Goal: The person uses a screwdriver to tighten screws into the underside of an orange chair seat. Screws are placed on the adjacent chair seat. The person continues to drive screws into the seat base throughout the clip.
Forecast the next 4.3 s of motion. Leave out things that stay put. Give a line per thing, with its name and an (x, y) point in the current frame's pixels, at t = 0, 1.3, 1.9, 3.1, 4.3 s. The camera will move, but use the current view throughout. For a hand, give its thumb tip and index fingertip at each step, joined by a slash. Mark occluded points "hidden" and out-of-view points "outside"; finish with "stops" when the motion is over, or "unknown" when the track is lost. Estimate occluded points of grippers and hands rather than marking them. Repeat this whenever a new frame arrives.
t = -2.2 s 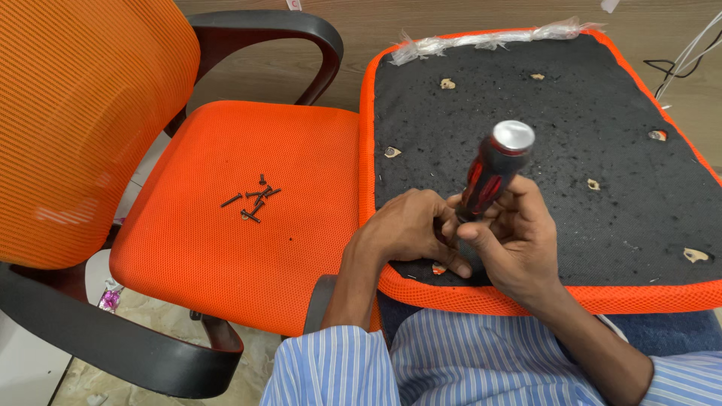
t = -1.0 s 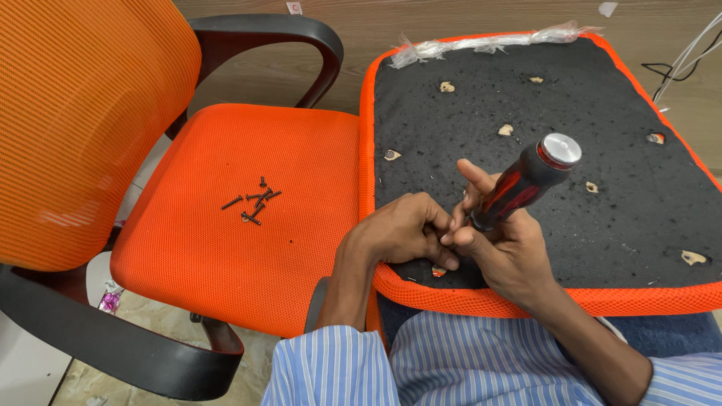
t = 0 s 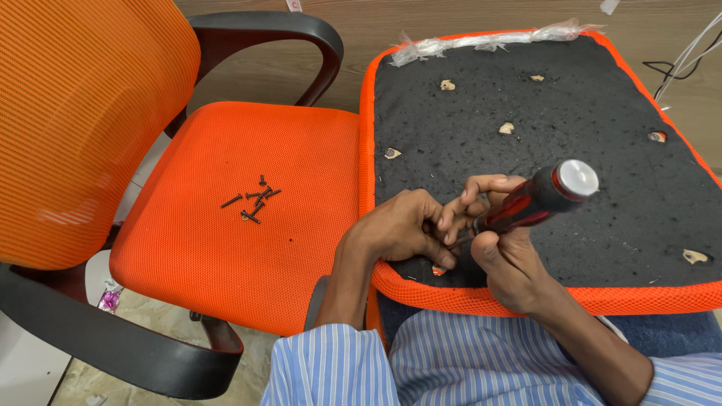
red and black screwdriver: (520, 209) (487, 175) (475, 183) (488, 173) (488, 174)
left hand: (450, 266)/(442, 251) (458, 265)/(439, 251) (459, 276)/(443, 248) (464, 266)/(454, 246) (463, 261)/(450, 250)
right hand: (481, 244)/(486, 181) (475, 223)/(471, 175) (465, 225)/(460, 194) (467, 216)/(495, 176) (488, 212)/(478, 176)

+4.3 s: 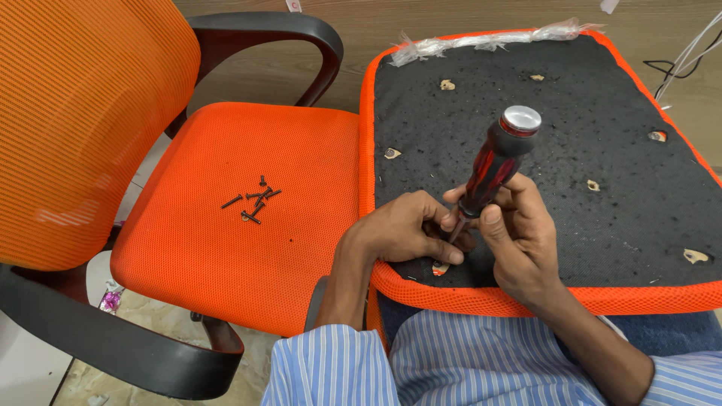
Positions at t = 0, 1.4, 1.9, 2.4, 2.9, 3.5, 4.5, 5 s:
red and black screwdriver: (489, 174) (503, 186) (488, 174) (502, 191) (483, 185) (488, 188) (488, 175) (480, 183)
left hand: (464, 260)/(451, 249) (457, 265)/(442, 251) (460, 264)/(445, 249) (459, 265)/(455, 253) (458, 273)/(444, 253) (454, 269)/(456, 250) (456, 266)/(452, 252) (457, 273)/(442, 245)
right hand: (489, 211)/(478, 176) (464, 232)/(474, 176) (484, 215)/(473, 178) (458, 237)/(468, 179) (463, 235)/(467, 191) (465, 237)/(473, 194) (483, 215)/(475, 179) (476, 224)/(479, 177)

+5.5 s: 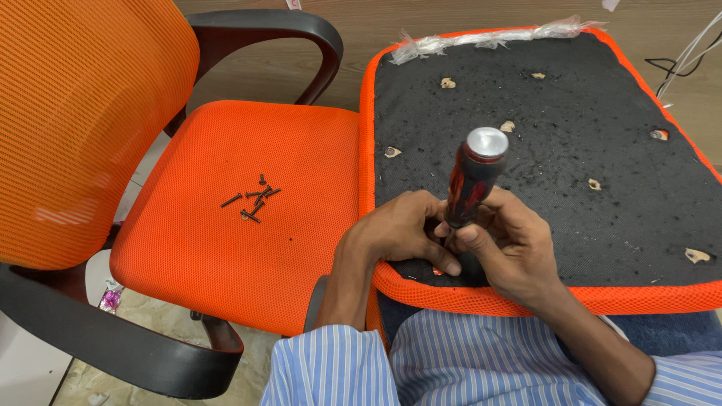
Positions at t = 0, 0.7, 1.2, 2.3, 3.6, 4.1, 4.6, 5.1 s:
red and black screwdriver: (468, 189) (486, 183) (506, 188) (494, 175) (508, 181) (496, 171) (489, 179) (528, 190)
right hand: (461, 234)/(458, 199) (475, 226)/(474, 193) (464, 234)/(477, 178) (482, 217)/(467, 185) (469, 227)/(483, 167) (490, 208)/(483, 171) (481, 218)/(480, 186) (462, 229)/(474, 184)

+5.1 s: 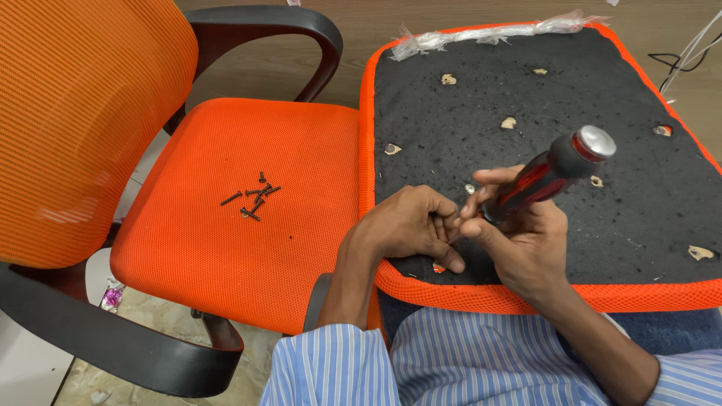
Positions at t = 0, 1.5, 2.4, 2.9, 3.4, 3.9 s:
red and black screwdriver: (530, 186) (523, 181) (494, 177) (483, 181) (510, 170) (490, 161)
right hand: (463, 226)/(475, 180) (474, 232)/(471, 159) (482, 221)/(472, 177) (474, 223)/(476, 195) (470, 217)/(479, 172) (485, 207)/(481, 170)

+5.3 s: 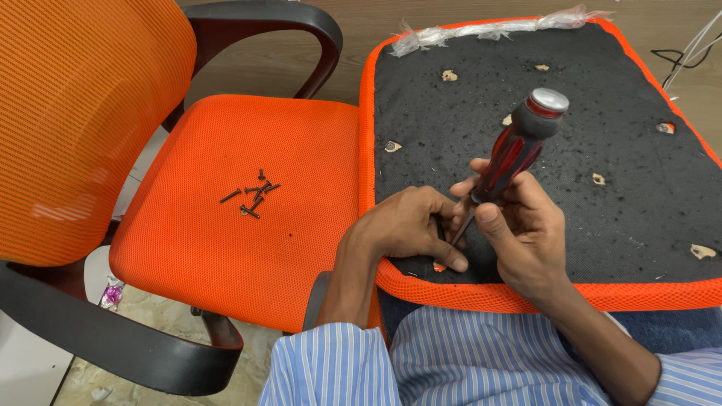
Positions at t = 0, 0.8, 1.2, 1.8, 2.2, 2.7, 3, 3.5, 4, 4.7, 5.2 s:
red and black screwdriver: (507, 161) (482, 164) (479, 172) (507, 183) (505, 177) (491, 173) (508, 176) (504, 166) (496, 168) (496, 159) (489, 167)
left hand: (459, 269)/(447, 249) (459, 264)/(452, 250) (461, 263)/(460, 247) (459, 259)/(450, 246) (462, 256)/(447, 245) (462, 262)/(455, 246) (461, 261)/(440, 246) (461, 257)/(440, 244) (465, 258)/(448, 248) (467, 254)/(449, 245) (460, 262)/(446, 245)
right hand: (481, 209)/(476, 168) (481, 211)/(493, 163) (469, 220)/(484, 169) (468, 230)/(482, 174) (483, 217)/(481, 173) (484, 214)/(476, 182) (476, 219)/(479, 173) (488, 211)/(489, 164) (485, 208)/(484, 167) (485, 205)/(482, 166) (473, 215)/(480, 170)

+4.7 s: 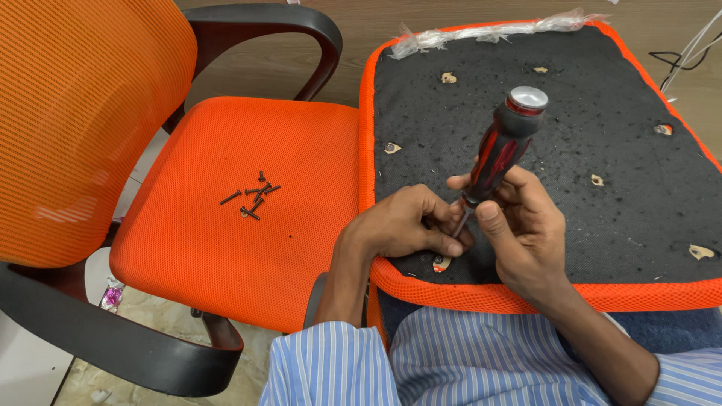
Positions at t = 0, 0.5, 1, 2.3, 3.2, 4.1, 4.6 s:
red and black screwdriver: (494, 160) (487, 168) (521, 173) (486, 161) (486, 164) (486, 180) (506, 177)
right hand: (483, 206)/(480, 167) (472, 215)/(478, 171) (465, 221)/(476, 166) (477, 223)/(478, 173) (476, 214)/(480, 168) (457, 224)/(468, 191) (465, 221)/(478, 172)

